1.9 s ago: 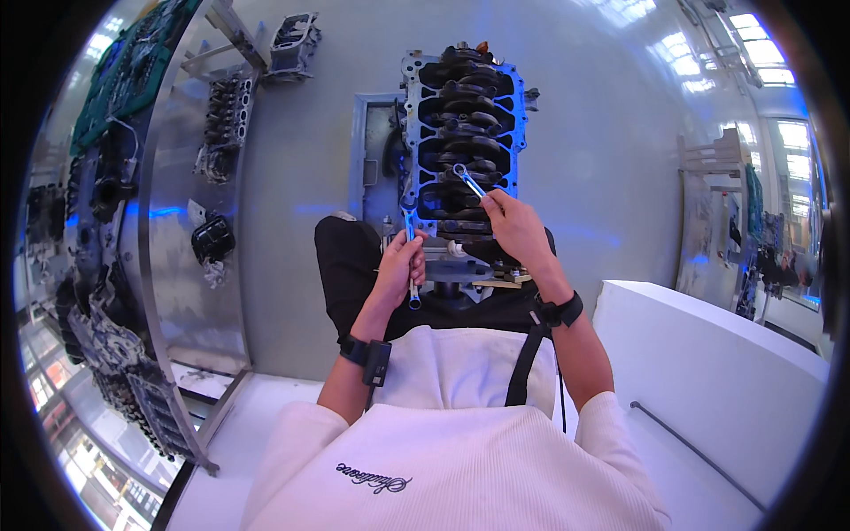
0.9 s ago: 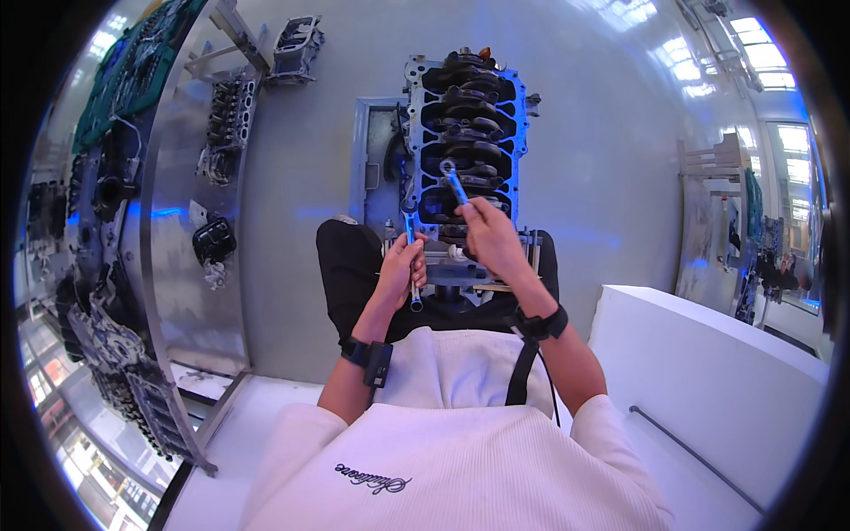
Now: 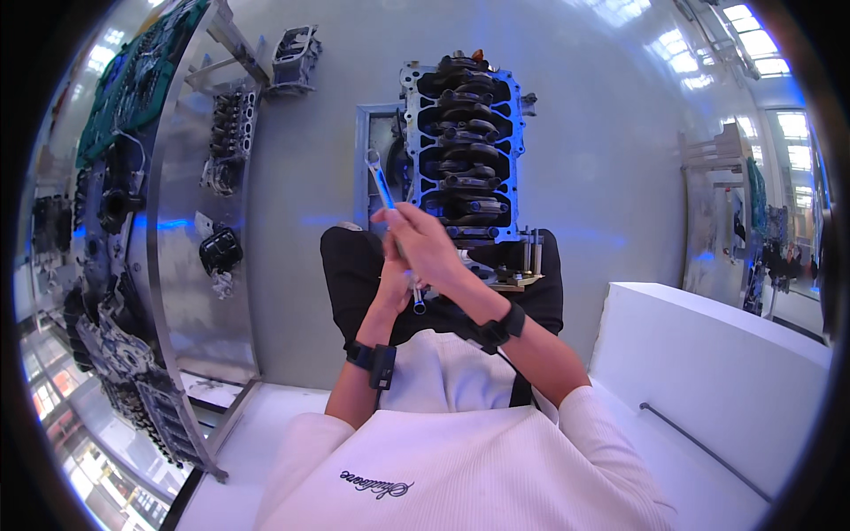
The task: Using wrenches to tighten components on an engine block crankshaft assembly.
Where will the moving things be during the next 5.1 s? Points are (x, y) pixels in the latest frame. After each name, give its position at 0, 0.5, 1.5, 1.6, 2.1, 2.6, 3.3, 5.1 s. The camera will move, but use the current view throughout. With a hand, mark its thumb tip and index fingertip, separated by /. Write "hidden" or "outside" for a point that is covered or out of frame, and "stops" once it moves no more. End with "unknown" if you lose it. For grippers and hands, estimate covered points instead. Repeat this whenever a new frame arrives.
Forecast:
chrome combination wrench: (389, 204) (474, 212) (463, 219) (472, 216) (474, 215) (475, 214) (419, 201) (475, 214)
right hand: (398, 213)/(384, 224) (481, 216)/(473, 230) (473, 229)/(460, 243) (478, 225)/(466, 240) (482, 222)/(479, 242) (482, 221)/(481, 243) (412, 213)/(397, 218) (487, 228)/(478, 241)

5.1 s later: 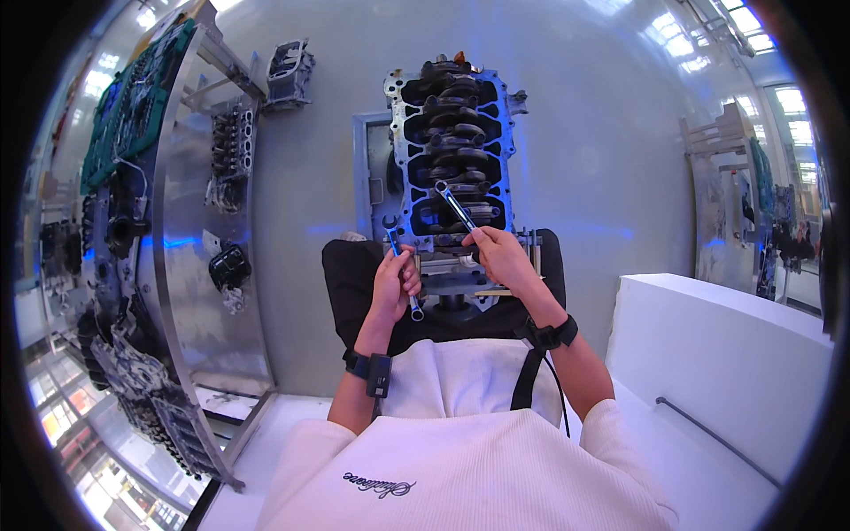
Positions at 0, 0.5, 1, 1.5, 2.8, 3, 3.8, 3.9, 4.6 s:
chrome combination wrench: (466, 220) (397, 214) (463, 226) (402, 236) (437, 231) (406, 216) (461, 230) (462, 228) (391, 212)
right hand: (479, 233)/(471, 247) (386, 225)/(375, 232) (479, 237)/(465, 249) (401, 245)/(390, 255) (437, 245)/(425, 260) (392, 221)/(380, 229) (470, 242)/(461, 254) (470, 239)/(462, 253) (380, 213)/(367, 218)

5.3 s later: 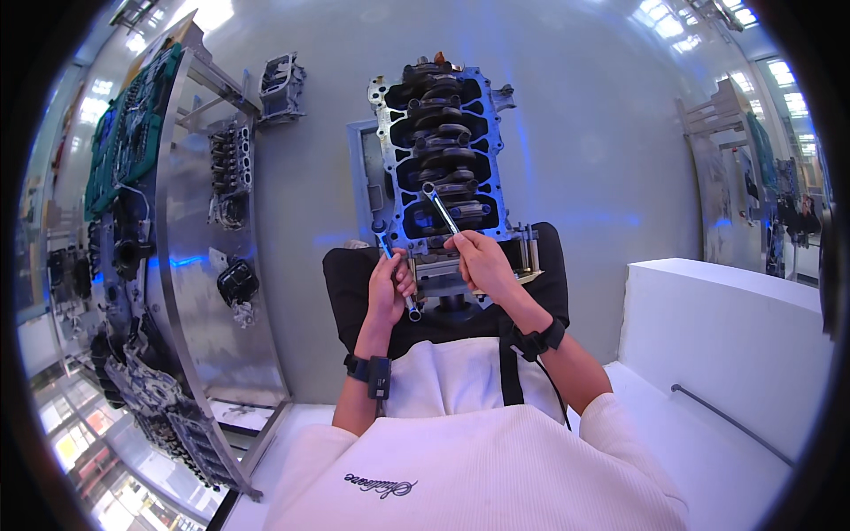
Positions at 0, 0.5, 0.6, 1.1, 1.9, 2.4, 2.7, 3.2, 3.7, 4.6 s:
chrome combination wrench: (453, 228) (396, 225) (361, 216) (453, 227) (395, 226) (451, 231) (453, 230) (400, 228) (423, 220) (394, 218)
right hand: (462, 236)/(451, 252) (382, 233)/(370, 241) (354, 226)/(340, 231) (460, 236)/(447, 246) (383, 236)/(374, 246) (461, 241)/(450, 256) (460, 240)/(452, 257) (392, 234)/(381, 242) (427, 237)/(411, 245) (380, 223)/(366, 232)

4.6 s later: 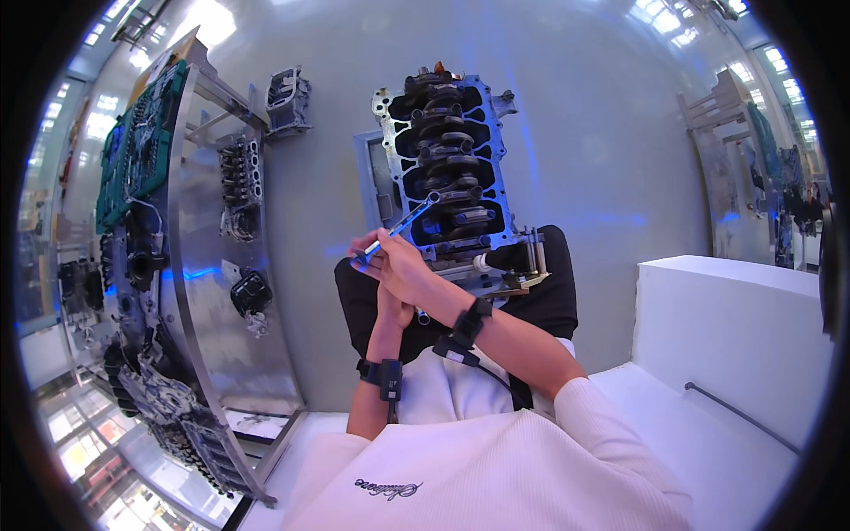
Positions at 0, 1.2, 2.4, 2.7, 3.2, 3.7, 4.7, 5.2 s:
chrome combination wrench: (398, 227) (431, 241) (457, 235) (464, 227) (439, 238) (409, 221) (409, 236) (457, 228)
right hand: (385, 233)/(372, 242) (431, 254)/(420, 268) (461, 246)/(456, 260) (472, 238)/(472, 254) (439, 249)/(434, 272) (416, 239)/(406, 248) (397, 249)/(392, 257) (465, 242)/(453, 254)

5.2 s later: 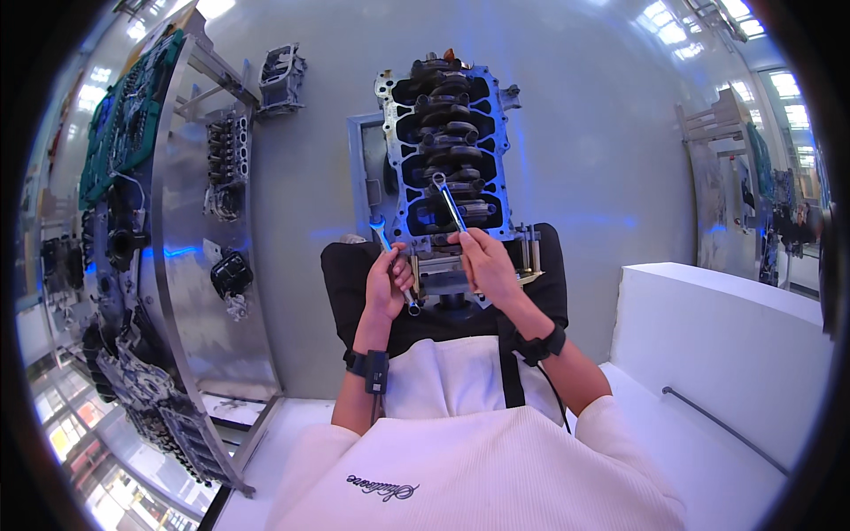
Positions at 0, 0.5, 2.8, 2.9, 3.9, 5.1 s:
chrome combination wrench: (458, 220) (457, 229) (476, 213) (467, 220) (464, 218) (456, 221)
right hand: (465, 236)/(451, 246) (458, 242)/(447, 257) (488, 223)/(491, 235) (474, 236)/(476, 257) (478, 233)/(471, 249) (467, 239)/(462, 241)

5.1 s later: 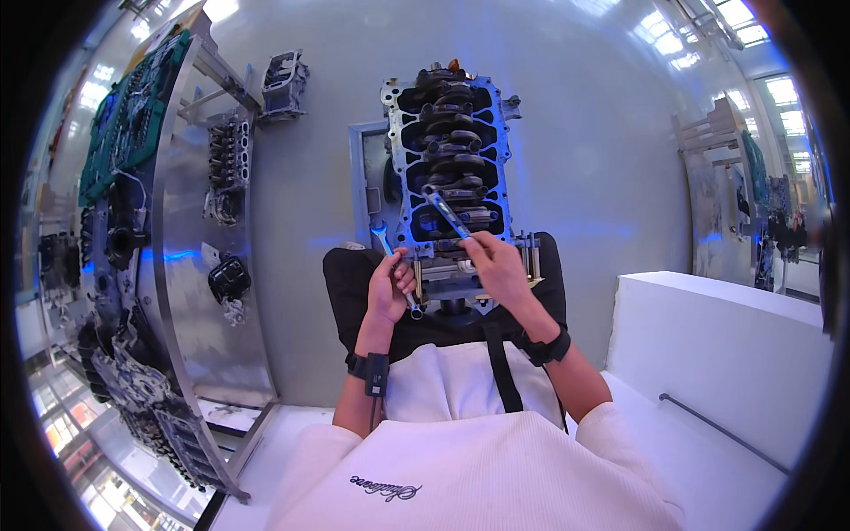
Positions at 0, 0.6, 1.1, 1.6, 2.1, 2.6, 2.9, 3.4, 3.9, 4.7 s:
chrome combination wrench: (460, 227) (436, 236) (417, 231) (474, 224) (449, 234) (401, 231) (444, 231) (469, 228) (405, 228) (469, 228)
right hand: (470, 245)/(466, 247) (434, 250)/(427, 266) (429, 248)/(420, 257) (485, 232)/(485, 237) (452, 245)/(451, 264) (391, 242)/(381, 250) (453, 246)/(441, 256) (478, 240)/(472, 251) (394, 239)/(386, 248) (481, 243)/(474, 251)

